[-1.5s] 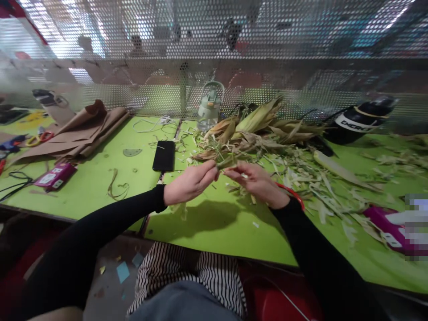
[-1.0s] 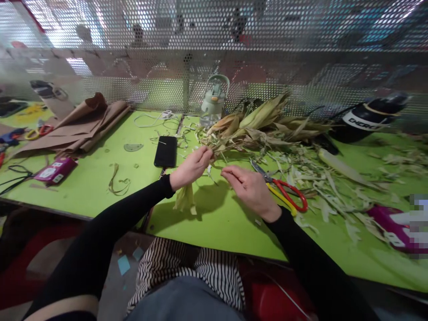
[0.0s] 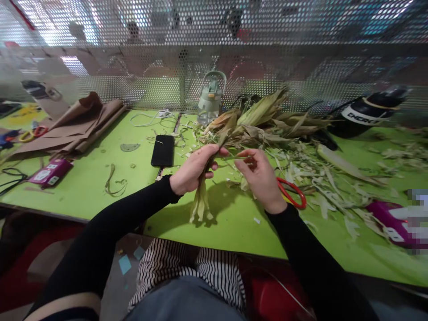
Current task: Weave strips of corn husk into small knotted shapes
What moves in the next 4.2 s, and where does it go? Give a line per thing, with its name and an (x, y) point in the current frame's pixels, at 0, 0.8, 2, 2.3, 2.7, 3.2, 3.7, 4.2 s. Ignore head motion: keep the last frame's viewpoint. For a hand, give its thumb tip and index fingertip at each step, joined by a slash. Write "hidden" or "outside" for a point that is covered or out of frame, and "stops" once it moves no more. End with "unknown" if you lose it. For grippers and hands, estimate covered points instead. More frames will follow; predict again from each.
tied bundle of corn husk strips: (207, 169) (209, 176) (215, 177) (212, 177) (211, 175) (211, 180) stops
left hand: (219, 146)/(225, 155) (224, 155)/(228, 160) (217, 176)/(215, 177) (217, 183)/(215, 179) (214, 170)/(209, 171) (218, 178)/(211, 180) (215, 185)/(212, 186) (211, 186)/(214, 182)
right hand: (233, 158)/(237, 155) (223, 164)/(224, 167) (219, 175)/(221, 179) (216, 174)/(217, 178) (216, 177)/(217, 179) (219, 175)/(219, 180) (216, 176)/(217, 180) (212, 178)/(212, 181)

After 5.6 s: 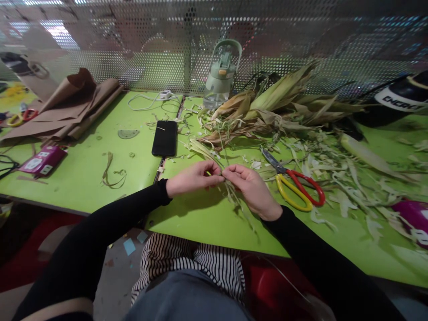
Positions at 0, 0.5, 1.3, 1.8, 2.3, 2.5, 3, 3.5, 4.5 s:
tied bundle of corn husk strips: (220, 173) (218, 163) (214, 169) (217, 174) (216, 172) (220, 173) (221, 170) (217, 174) (210, 176)
left hand: (227, 178)/(218, 177) (216, 156)/(212, 163) (216, 166)/(210, 171) (230, 186)/(223, 180) (229, 181)/(219, 180) (225, 174)/(221, 177) (224, 173)/(217, 170) (218, 171)/(223, 170) (258, 188)/(252, 177)
right hand: (222, 170)/(220, 175) (226, 166)/(226, 171) (226, 170)/(233, 183) (233, 164)/(235, 175) (232, 170)/(224, 174) (235, 164)/(235, 150) (225, 176)/(228, 180) (219, 176)/(216, 176) (367, 182)/(268, 143)

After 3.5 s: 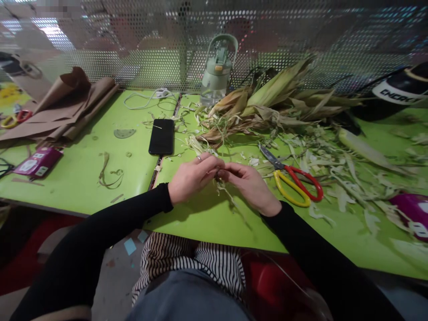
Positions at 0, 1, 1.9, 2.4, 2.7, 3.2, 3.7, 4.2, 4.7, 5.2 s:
tied bundle of corn husk strips: (214, 171) (207, 173) (201, 180) (201, 180) (201, 180) (201, 180) (201, 180) (209, 179) (212, 181) (213, 177)
large scissors with red and yellow handles: (288, 176) (288, 176) (288, 176) (288, 176) (288, 176) (288, 176) (288, 176) (288, 176) (285, 175) (281, 189)
left hand: (216, 168)/(221, 168) (256, 184)/(249, 173) (253, 190)/(241, 201) (319, 300)/(293, 200) (336, 296)/(300, 198) (247, 214)/(272, 192) (235, 214)/(257, 194) (207, 179)/(211, 176) (215, 186)/(212, 186) (218, 169)/(216, 177)
right hand: (217, 173)/(214, 173) (365, 175)/(265, 138) (361, 230)/(270, 165) unknown

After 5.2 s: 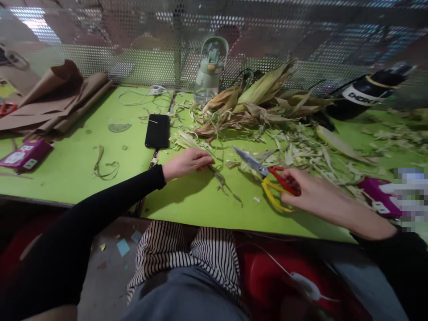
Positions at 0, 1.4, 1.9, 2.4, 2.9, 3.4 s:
tied bundle of corn husk strips: (209, 164) (207, 161) (209, 161) (204, 158) (208, 158) (257, 151)
large scissors with red and yellow handles: (269, 177) (254, 186) (260, 189) (272, 181) (281, 174) (302, 179)
left hand: (213, 159)/(211, 168) (216, 157)/(214, 163) (214, 156)/(214, 163) (215, 153)/(215, 161) (208, 159)/(211, 162) (234, 182)/(236, 180)
right hand: (280, 191)/(280, 184) (252, 190)/(257, 185) (249, 193)/(263, 202) unknown

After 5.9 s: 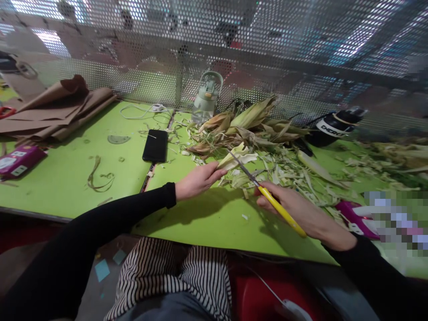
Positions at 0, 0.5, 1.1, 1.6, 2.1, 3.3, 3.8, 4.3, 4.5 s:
tied bundle of corn husk strips: (218, 167) (214, 172) (220, 168) (217, 160) (219, 164) (219, 165) (220, 169) (217, 175) (218, 176)
large scissors with red and yellow handles: (265, 193) (274, 195) stops
left hand: (226, 170)/(215, 176) (223, 168)/(219, 177) (223, 147)/(228, 149) (218, 166)/(215, 176) (216, 171)/(212, 171) (220, 170)/(211, 172) (221, 172)/(212, 173) (220, 178)/(210, 179) (222, 179)/(211, 180)
right hand: (248, 198)/(260, 201) (262, 197)/(273, 206) (216, 167)/(217, 171) (223, 162)/(222, 170) (217, 168)/(227, 173) (225, 165)/(222, 164) (217, 170)/(218, 174) (218, 174)/(218, 171) (216, 174)/(216, 171)

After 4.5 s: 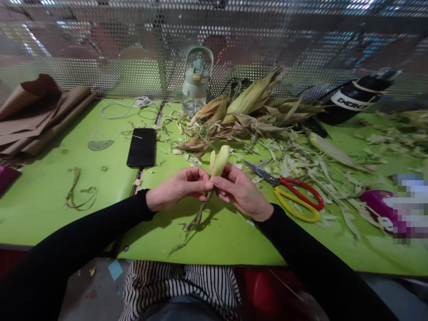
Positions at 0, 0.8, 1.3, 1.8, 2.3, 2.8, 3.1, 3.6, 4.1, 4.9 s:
tied bundle of corn husk strips: (213, 180) (219, 173) (217, 169) (216, 170) (215, 171) (213, 174) (215, 175) (213, 174) (217, 178) (212, 176)
left hand: (217, 185)/(205, 184) (210, 170)/(206, 175) (217, 180)/(209, 177) (211, 171)/(206, 179) (212, 181)/(209, 180) (211, 169)/(206, 174) (217, 180)/(207, 177) (215, 175)/(212, 181) (217, 185)/(216, 173) (211, 175)/(211, 173)
right hand: (209, 179)/(210, 172) (223, 166)/(225, 164) (207, 174)/(206, 174) (210, 173)/(217, 165) (209, 174)/(215, 159) (218, 165)/(217, 169) (215, 165)/(218, 168) (212, 168)/(213, 169) (212, 168)/(212, 170) (218, 170)/(215, 181)

